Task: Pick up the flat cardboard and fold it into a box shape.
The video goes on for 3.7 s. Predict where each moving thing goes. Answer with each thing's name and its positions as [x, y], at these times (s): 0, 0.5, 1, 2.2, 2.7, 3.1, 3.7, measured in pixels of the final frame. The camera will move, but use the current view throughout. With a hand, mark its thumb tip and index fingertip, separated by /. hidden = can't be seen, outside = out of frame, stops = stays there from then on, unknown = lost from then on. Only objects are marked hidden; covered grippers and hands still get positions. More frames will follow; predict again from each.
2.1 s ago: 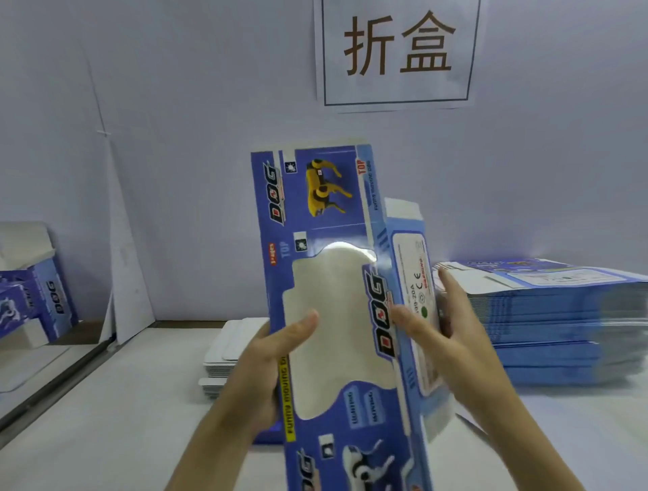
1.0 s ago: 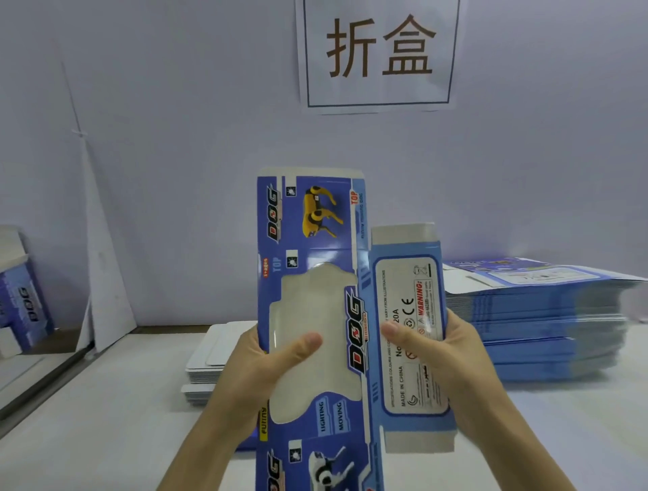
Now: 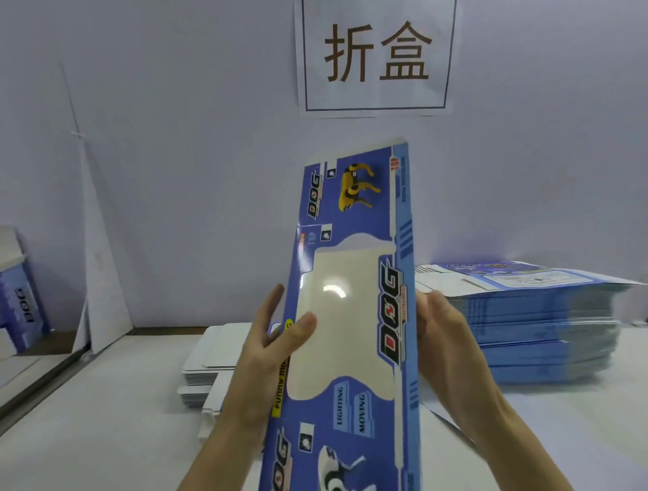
blue robot dog toy box: [349, 322] [365, 326] [354, 336] [332, 307] [364, 297] [354, 316] [352, 358]
left hand: [329, 317]/[296, 283] [346, 334]/[311, 294] [320, 338]/[317, 327] [273, 347]/[298, 284] [310, 335]/[302, 313] [294, 305]/[286, 280] [316, 339]/[306, 285]
right hand: [397, 279]/[363, 301] [386, 303]/[378, 279] [401, 340]/[406, 309] [410, 319]/[389, 318] [449, 277]/[416, 272] [416, 326]/[416, 292] [404, 346]/[405, 254]

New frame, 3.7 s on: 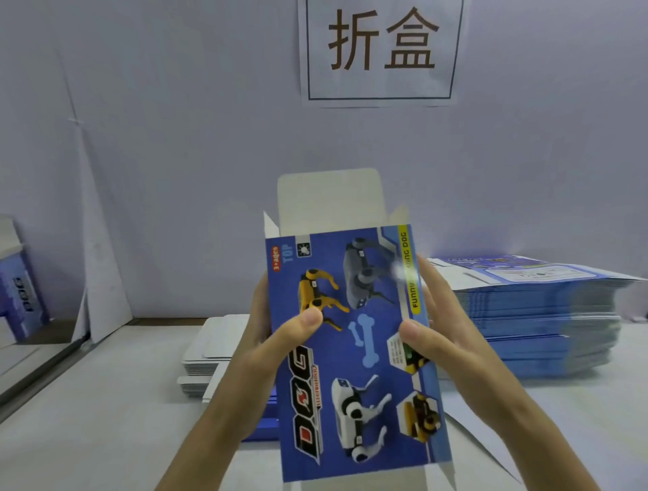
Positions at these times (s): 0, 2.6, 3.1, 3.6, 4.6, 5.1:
blue robot dog toy box: [354, 349] hidden hidden [370, 387] [351, 331] [344, 312]

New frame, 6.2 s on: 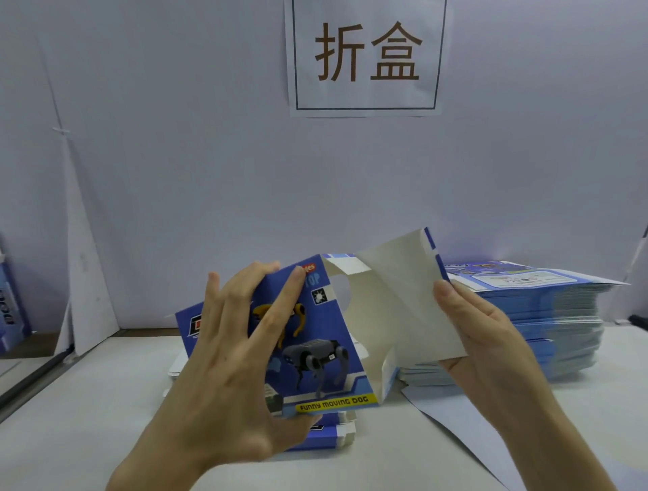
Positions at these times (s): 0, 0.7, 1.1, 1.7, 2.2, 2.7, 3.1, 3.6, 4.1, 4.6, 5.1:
blue robot dog toy box: [304, 336] [315, 340] [310, 341] [294, 332] [295, 338] [289, 343] [290, 345] [329, 329] [348, 332] [317, 333] [267, 302]
left hand: [329, 410]/[303, 261] [355, 409]/[302, 259] [349, 409]/[304, 262] [351, 389]/[273, 253] [366, 399]/[292, 259] [358, 404]/[301, 267] [355, 406]/[300, 264] [380, 428]/[305, 250] [353, 430]/[294, 258] [277, 344]/[264, 257] [167, 293]/[217, 287]
right hand: [442, 285]/[406, 277] [453, 279]/[418, 270] [446, 283]/[412, 276] [370, 319]/[348, 267] [359, 327]/[344, 268] [336, 355]/[342, 269] [332, 362]/[340, 280] [363, 383]/[391, 272] [356, 392]/[414, 226] [354, 370]/[401, 240] [360, 338]/[344, 315]

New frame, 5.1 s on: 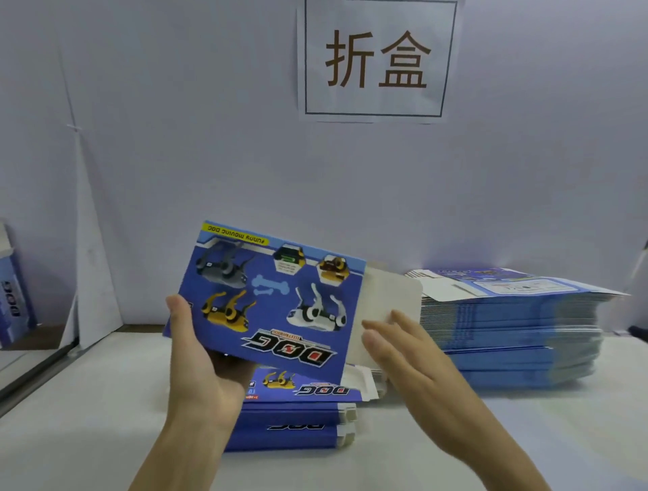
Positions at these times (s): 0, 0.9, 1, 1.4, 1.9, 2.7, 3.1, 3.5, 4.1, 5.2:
blue robot dog toy box: [273, 302] [342, 384] [349, 391] [338, 334] [338, 339] [334, 341] [342, 343] [336, 346] [338, 342] [308, 314]
left hand: [178, 289]/[226, 286] [283, 312]/[272, 299] [296, 306]/[286, 295] [289, 310]/[288, 308] [278, 307]/[288, 300] [277, 312]/[283, 299] [285, 321]/[290, 310] [266, 331]/[286, 328] [280, 337]/[287, 330] [356, 394]/[247, 263]
right hand: [365, 338]/[349, 316] [400, 301]/[405, 300] [403, 317]/[407, 318] [385, 324]/[390, 317] [407, 310]/[389, 317] [394, 330]/[387, 333] [407, 326]/[416, 348] [400, 328]/[406, 344] [415, 336]/[394, 330] [382, 334]/[374, 333]

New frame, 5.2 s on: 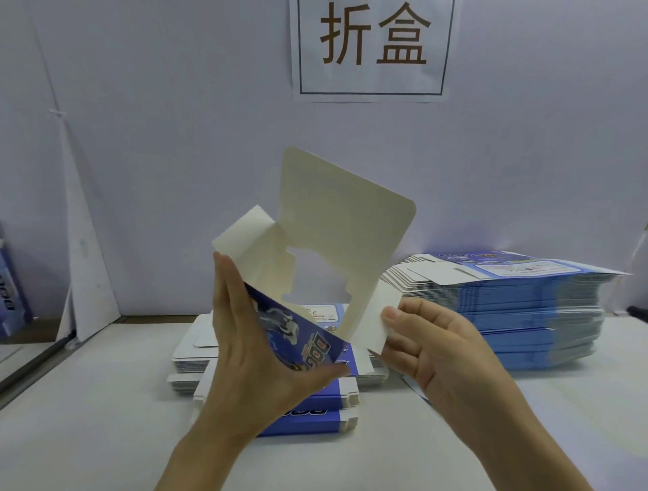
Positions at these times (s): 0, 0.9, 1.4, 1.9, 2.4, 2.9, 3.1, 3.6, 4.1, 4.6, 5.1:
blue robot dog toy box: [309, 299] [318, 331] [331, 322] [341, 316] [348, 314] [344, 333] [340, 337] [344, 344] [364, 357] [338, 334] [356, 272]
left hand: [359, 379]/[243, 247] [346, 405]/[320, 263] unknown
right hand: [385, 318]/[378, 317] [442, 275]/[444, 246] unknown

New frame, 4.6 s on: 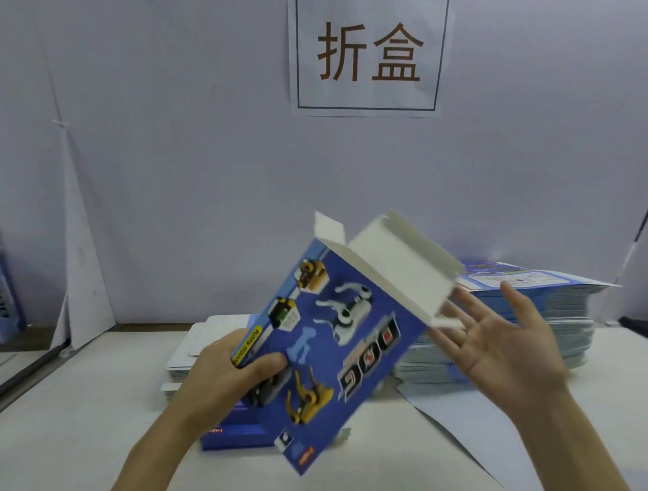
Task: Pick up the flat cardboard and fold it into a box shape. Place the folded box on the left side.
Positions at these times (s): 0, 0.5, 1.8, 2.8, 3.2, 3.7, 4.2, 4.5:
blue robot dog toy box: [329, 344] [344, 285] outside stops
blue robot dog toy box: [278, 364] [278, 364] [285, 355] [286, 249] [220, 257] [327, 274] [307, 277] [320, 290]
left hand: [281, 356]/[275, 365] [311, 352]/[308, 318] [302, 421]/[296, 363] [190, 285]/[203, 269] [312, 314]/[304, 295] [277, 324]/[260, 274] [315, 368]/[244, 276] [297, 382]/[252, 277]
right hand: [492, 276]/[434, 274] [369, 345]/[365, 288] [339, 398]/[332, 378] [347, 330]/[334, 316] [281, 367]/[278, 322] [371, 321]/[365, 305] [367, 325]/[374, 267] [378, 313]/[380, 269]

